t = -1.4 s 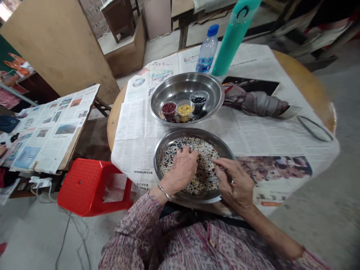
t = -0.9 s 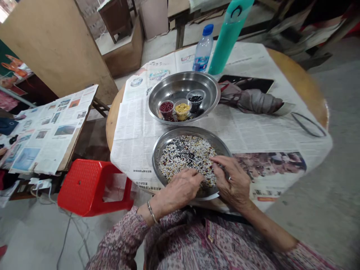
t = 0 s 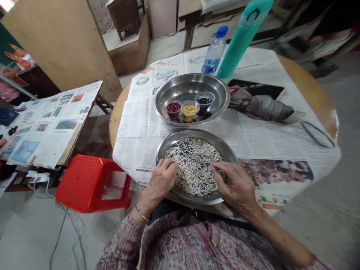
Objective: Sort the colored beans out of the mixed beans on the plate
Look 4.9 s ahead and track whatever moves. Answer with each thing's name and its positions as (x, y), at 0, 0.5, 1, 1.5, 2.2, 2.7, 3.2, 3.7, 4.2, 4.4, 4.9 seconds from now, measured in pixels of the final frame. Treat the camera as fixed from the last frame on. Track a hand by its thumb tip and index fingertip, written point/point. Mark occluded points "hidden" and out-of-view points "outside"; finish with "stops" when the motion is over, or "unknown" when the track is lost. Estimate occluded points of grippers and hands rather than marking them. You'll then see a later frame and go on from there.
left hand: (176, 169)/(180, 170) (177, 175)/(175, 182) (176, 175)/(175, 182) (177, 175)/(175, 182) (178, 177)/(176, 177) (179, 178)/(175, 176) (179, 178)/(176, 176) (180, 179)/(174, 171) (179, 177)/(174, 171) stops
right hand: (215, 172)/(210, 166) (184, 155)/(188, 147) (184, 173)/(181, 178) (194, 175)/(189, 180) (184, 178)/(181, 182) (195, 153)/(190, 152) (185, 167)/(182, 171) (183, 164)/(178, 164) (188, 174)/(181, 174) (179, 172)/(170, 171) (179, 150)/(177, 150)

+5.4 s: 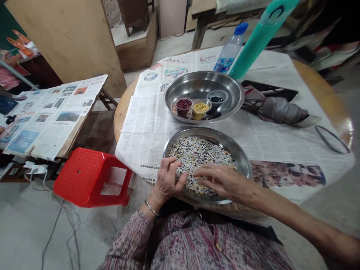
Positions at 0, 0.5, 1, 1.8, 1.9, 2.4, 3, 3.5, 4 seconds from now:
small yellow bean: hidden hidden hidden hidden hidden hidden (192, 157) (204, 114) (198, 107)
right hand: (199, 180)/(194, 181) (199, 152)/(191, 149) (208, 157)/(202, 156) (191, 156)/(189, 153) (186, 169)/(184, 165) (200, 165)/(195, 164) (202, 160)/(188, 162) (207, 115)/(202, 116) (198, 107)/(200, 107)

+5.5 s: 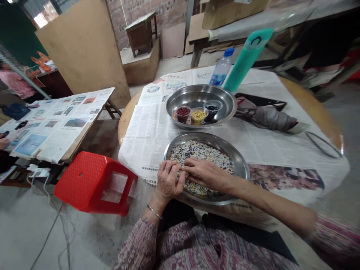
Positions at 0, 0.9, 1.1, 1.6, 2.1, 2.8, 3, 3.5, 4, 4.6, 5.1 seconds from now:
left hand: (184, 173)/(184, 170) (182, 172)/(184, 170) (183, 171)/(184, 171) (182, 171)/(184, 169) (181, 171)/(184, 170) (182, 171)/(183, 170) (182, 171)/(184, 170) (182, 171)/(183, 171) (180, 170)/(182, 167) (180, 170)/(183, 169) (189, 166)/(191, 162)
right hand: (186, 174)/(183, 174) (191, 172)/(186, 174) (193, 152)/(188, 150) (194, 165)/(191, 169) (201, 180)/(198, 182) (198, 165)/(191, 167) (196, 151)/(194, 146) (207, 186)/(208, 193) (178, 168)/(171, 162) (193, 168)/(190, 168) (220, 170)/(219, 173)

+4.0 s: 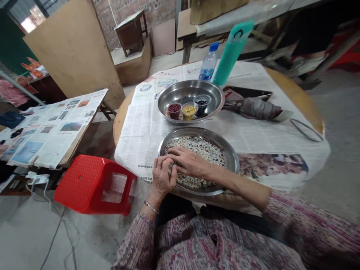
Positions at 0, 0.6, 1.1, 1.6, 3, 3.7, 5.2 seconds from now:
left hand: (174, 166)/(175, 163) (174, 166)/(176, 164) (182, 161)/(183, 157) (211, 155)/(209, 148) (200, 159)/(208, 152) (207, 175)/(212, 171) (218, 164)/(219, 146)
right hand: (173, 164)/(166, 159) (186, 163)/(184, 163) (212, 162)/(210, 166) (216, 161)/(215, 164) (222, 162)/(216, 159) (226, 162)/(218, 157) (231, 163)/(220, 155)

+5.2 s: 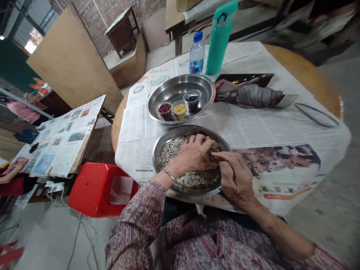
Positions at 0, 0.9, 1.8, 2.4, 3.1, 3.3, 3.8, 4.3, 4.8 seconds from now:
left hand: (215, 163)/(214, 144) (202, 177)/(210, 178) (186, 169)/(190, 172) (177, 160)/(185, 158) (184, 163)/(189, 166) (171, 157)/(175, 157) (183, 154)/(197, 151) (210, 164)/(216, 158) (190, 156)/(192, 152)

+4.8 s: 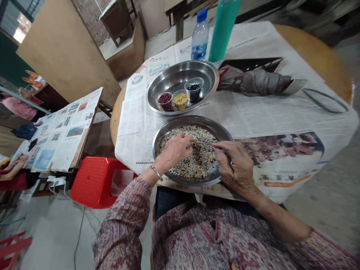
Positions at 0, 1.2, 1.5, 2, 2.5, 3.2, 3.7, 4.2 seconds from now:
left hand: (190, 148)/(192, 143) (166, 158)/(170, 163) (166, 159)/(170, 162) (165, 160)/(169, 157) stops
right hand: (216, 152)/(210, 147) (182, 156)/(181, 150) (181, 159)/(178, 159) (177, 158)/(172, 158) (172, 148)/(171, 148) (192, 173)/(182, 176) (204, 145)/(199, 144) (179, 161)/(172, 163)

